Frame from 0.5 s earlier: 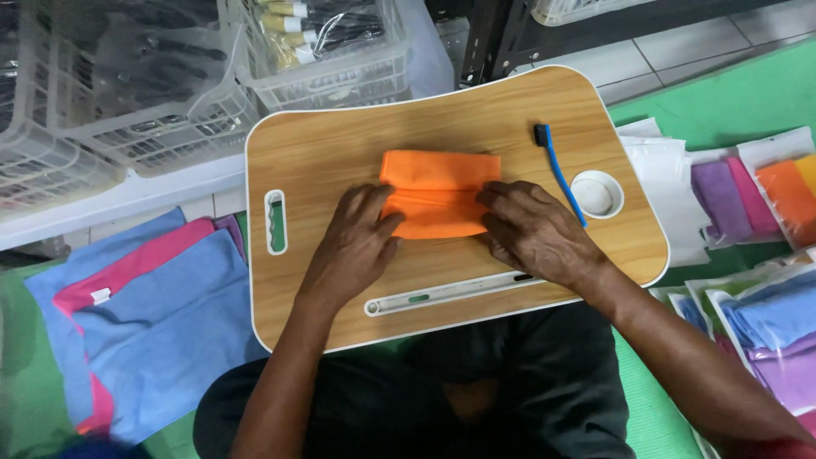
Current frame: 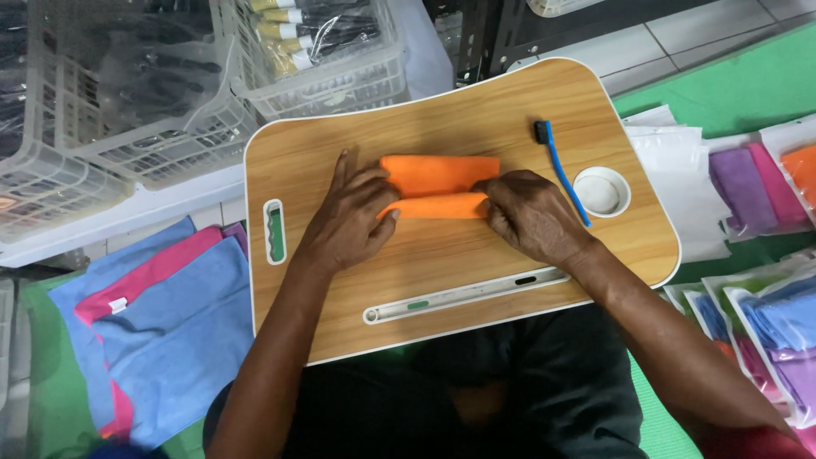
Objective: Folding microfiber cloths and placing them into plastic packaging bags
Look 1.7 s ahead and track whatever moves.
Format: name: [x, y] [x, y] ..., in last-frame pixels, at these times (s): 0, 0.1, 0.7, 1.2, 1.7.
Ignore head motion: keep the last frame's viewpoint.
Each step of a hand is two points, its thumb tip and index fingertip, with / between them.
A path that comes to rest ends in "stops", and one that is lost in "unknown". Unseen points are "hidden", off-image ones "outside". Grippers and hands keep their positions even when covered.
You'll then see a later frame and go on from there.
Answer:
orange microfiber cloth: [440, 187] [439, 183] [437, 176] [454, 155] [473, 104]
left hand: [395, 211]/[395, 202] [392, 197]/[395, 188] [394, 167]/[395, 159] [409, 145]/[410, 139] [435, 103]/[432, 95]
right hand: [487, 199]/[489, 197] [487, 192]/[489, 193] [478, 153]/[483, 156] [491, 128]/[501, 127] [475, 117]/[475, 78]

